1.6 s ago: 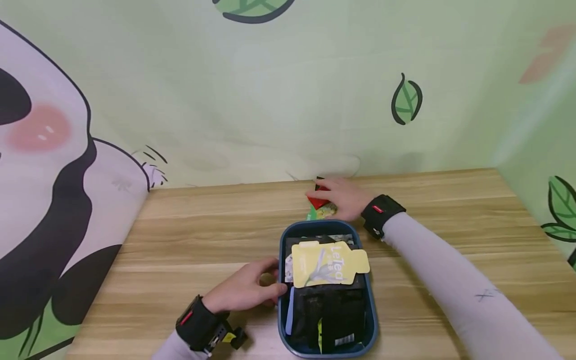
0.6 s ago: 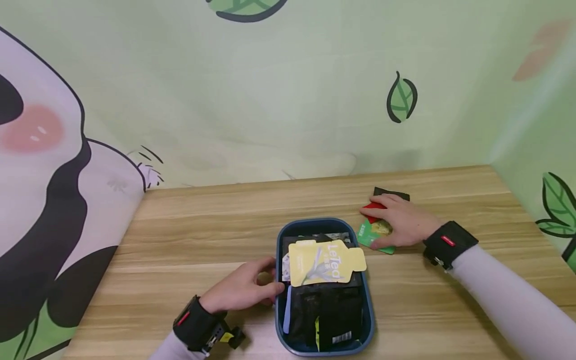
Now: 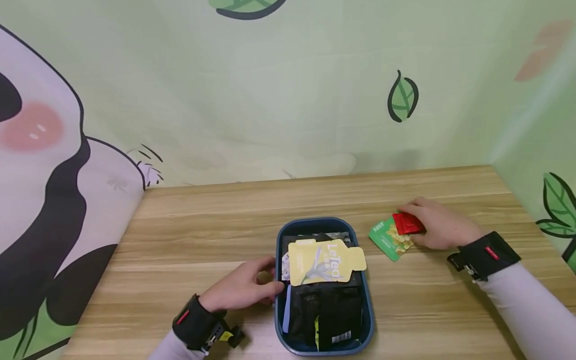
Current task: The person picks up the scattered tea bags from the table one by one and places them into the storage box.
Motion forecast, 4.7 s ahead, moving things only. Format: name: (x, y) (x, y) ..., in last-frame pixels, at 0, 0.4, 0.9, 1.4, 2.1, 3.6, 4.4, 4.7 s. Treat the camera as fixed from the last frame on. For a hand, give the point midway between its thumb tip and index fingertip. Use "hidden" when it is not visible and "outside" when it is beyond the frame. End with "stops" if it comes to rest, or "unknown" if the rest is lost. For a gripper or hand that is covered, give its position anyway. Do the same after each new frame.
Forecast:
red tea packet: (409, 223) (411, 218) (380, 238) (339, 305) (337, 327) stops
green Letea packet: (394, 237) (395, 233) (395, 233) (395, 233) (395, 233) (392, 234) (381, 221) (350, 251)
black tea packet: (400, 200) (409, 205) (435, 218) stops
right hand: (391, 219) (395, 216) (365, 235) (326, 296) (323, 288) (375, 230) (364, 221) (336, 246)

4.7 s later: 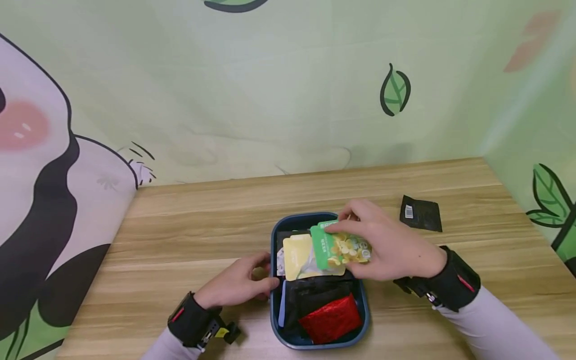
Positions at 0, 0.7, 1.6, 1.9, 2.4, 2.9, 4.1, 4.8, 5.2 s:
green Letea packet: (344, 246) (312, 273) (316, 279) stops
black tea packet: (420, 214) (420, 214) (420, 214) (420, 214) (420, 214) hidden (402, 211) (394, 224) (396, 225)
right hand: (330, 241) (297, 267) (295, 273) (300, 267) (335, 222) (376, 189) (389, 208) (373, 213) (383, 222)

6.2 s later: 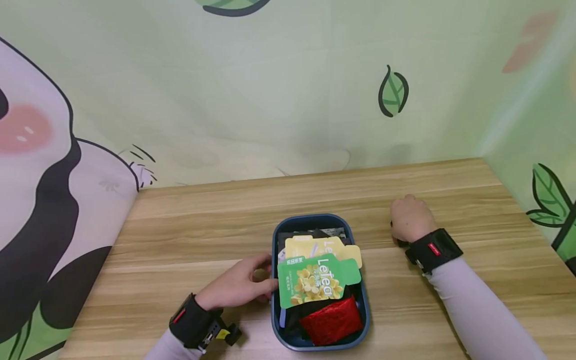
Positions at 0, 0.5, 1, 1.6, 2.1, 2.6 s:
black tea packet: (396, 232) (393, 228) (369, 215) (313, 227) stops
right hand: (386, 222) (384, 219) (359, 206) (308, 223) (297, 227) (309, 224)

